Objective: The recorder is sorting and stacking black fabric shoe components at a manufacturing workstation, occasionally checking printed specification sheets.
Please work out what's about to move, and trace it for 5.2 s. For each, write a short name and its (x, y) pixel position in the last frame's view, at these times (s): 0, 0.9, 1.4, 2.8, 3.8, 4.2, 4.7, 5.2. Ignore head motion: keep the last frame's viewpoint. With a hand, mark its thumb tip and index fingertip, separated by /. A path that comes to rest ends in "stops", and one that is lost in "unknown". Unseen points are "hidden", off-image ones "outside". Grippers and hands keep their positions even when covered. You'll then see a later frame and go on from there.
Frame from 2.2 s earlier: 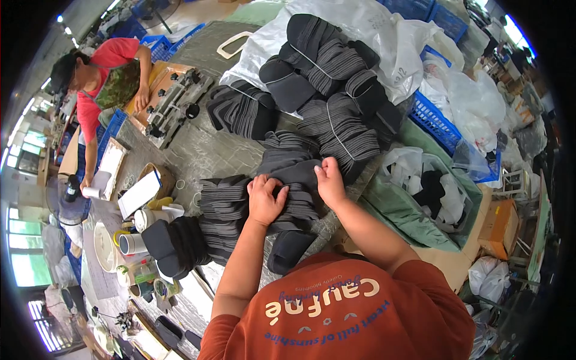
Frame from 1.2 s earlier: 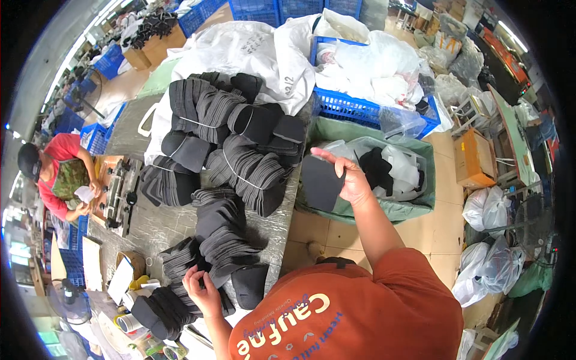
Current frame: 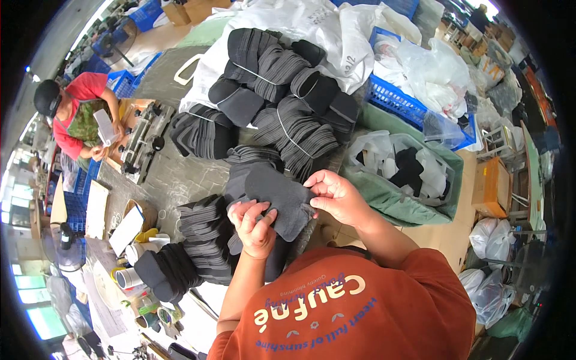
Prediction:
black fabric shoe piece: (279, 200) (281, 196) (421, 157) hidden hidden hidden hidden hidden
bundle of printed paper sheets: hidden hidden hidden (204, 320) (206, 317) (196, 326) (210, 329) (190, 337)
left hand: (268, 217)/(272, 215) (273, 213)/(277, 210) (248, 262)/(242, 259) (260, 243)/(235, 225) (206, 316)/(201, 311) (229, 323)/(202, 320) (225, 314)/(217, 313) (224, 327)/(217, 329)
right hand: (311, 202)/(307, 187) (315, 206)/(305, 195) (420, 174)/(422, 167) (287, 226)/(285, 184) (281, 263)/(268, 257) (228, 309)/(224, 308) (216, 297)/(216, 300) (216, 308)/(205, 303)

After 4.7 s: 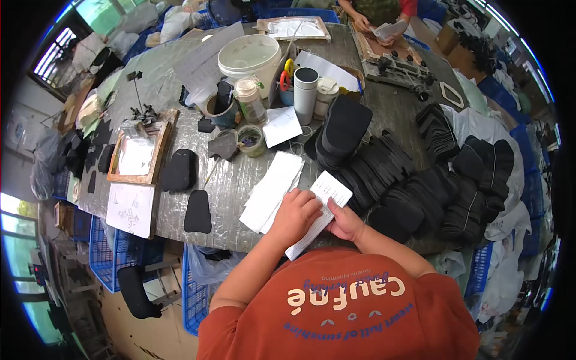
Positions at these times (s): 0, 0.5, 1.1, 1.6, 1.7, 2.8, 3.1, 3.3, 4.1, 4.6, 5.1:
bundle of printed paper sheets: (320, 211) (321, 193) (332, 194) (314, 218) (316, 222) (319, 223) stops
thin rubber band: hidden (331, 208) (271, 203) (233, 200) stops
left hand: (317, 215)/(319, 208) (318, 223)/(316, 218) (239, 199)/(238, 195) (294, 226)/(294, 226) (300, 224)/(302, 224) (306, 220)/(308, 218) (308, 218)/(311, 215) (309, 217)/(311, 214) (297, 205)/(293, 201) (311, 213)/(312, 215) (308, 206)/(306, 202)
right hand: (329, 198)/(314, 198) (332, 206)/(328, 190) (338, 196)/(332, 181) (322, 214)/(317, 203) (322, 218)/(317, 207) (329, 224)/(324, 213) (328, 224)/(324, 212) (328, 224)/(324, 212) (331, 222)/(328, 212) stops

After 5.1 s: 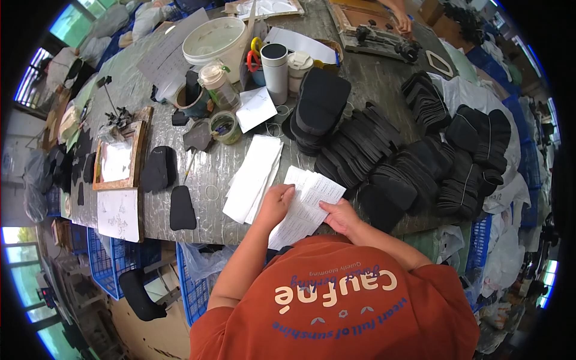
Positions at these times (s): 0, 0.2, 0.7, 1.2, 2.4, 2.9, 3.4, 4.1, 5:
left hand: (291, 190)/(289, 186) (295, 196)/(295, 198) (295, 193)/(294, 190) (280, 184)/(274, 177) (298, 196)/(295, 192) (279, 182)/(273, 177) (294, 195)/(292, 196) (292, 192)/(290, 194) (282, 184)/(280, 185)

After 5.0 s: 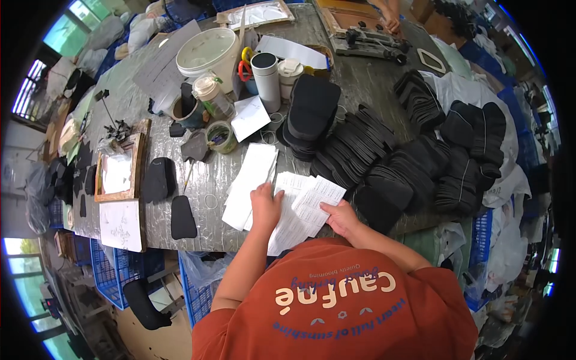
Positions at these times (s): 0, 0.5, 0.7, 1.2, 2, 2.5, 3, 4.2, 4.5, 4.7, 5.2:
bundle of printed paper sheets: (309, 210) (308, 211) (309, 212) (308, 211) (308, 212) (310, 210) (308, 210) (302, 217) (301, 218) (305, 218) (306, 223)
left hand: (280, 190)/(278, 191) (297, 200)/(297, 202) (294, 197)/(292, 201) (296, 201)/(296, 195) (296, 201)/(297, 202) (296, 199)/(293, 202) (289, 197)/(289, 199) (281, 195)/(279, 196) (279, 191)/(277, 192) (275, 189)/(273, 189) (278, 209)/(274, 191)
right hand: (320, 205)/(316, 195) (319, 206)/(315, 195) (320, 205)/(315, 195) (319, 206)/(314, 195) (319, 206)/(314, 196) (319, 204)/(315, 195) (321, 204)/(316, 193) (321, 213)/(309, 201) (323, 218)/(311, 206) (327, 217)/(315, 203) (333, 219)/(321, 205)

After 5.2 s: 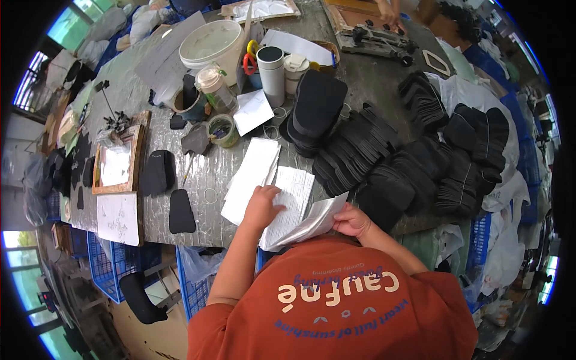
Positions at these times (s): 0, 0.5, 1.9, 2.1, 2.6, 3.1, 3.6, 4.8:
bundle of printed paper sheets: (306, 220) (305, 214) (307, 210) (307, 210) (303, 212) (307, 209) (306, 213) (314, 211)
left hand: (278, 206)/(275, 188) (268, 213)/(269, 209) (293, 193)/(292, 194) (292, 192)/(290, 194) (283, 189)/(285, 190) (287, 189)/(288, 187) (283, 187)/(283, 185) (279, 192)/(274, 193)
right hand: (334, 217)/(322, 203) (330, 207)/(322, 194) (320, 201)/(318, 189) (320, 199)/(317, 188) (322, 206)/(312, 193) (326, 208)/(314, 199) (329, 214)/(317, 207) (330, 203)/(323, 193)

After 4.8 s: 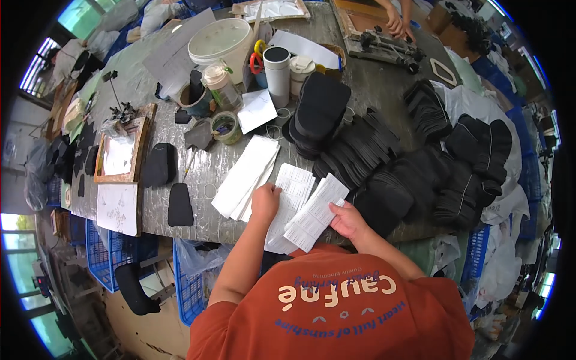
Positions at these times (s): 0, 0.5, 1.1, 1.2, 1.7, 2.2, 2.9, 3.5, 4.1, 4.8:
left hand: (279, 191)/(274, 192) (300, 205)/(301, 207) (298, 204)/(295, 200) (295, 199)/(292, 196) (304, 204)/(303, 198) (277, 184)/(270, 177) (284, 187)/(278, 187) (299, 201)/(298, 203) (303, 204)/(302, 207) (281, 189)/(276, 185)

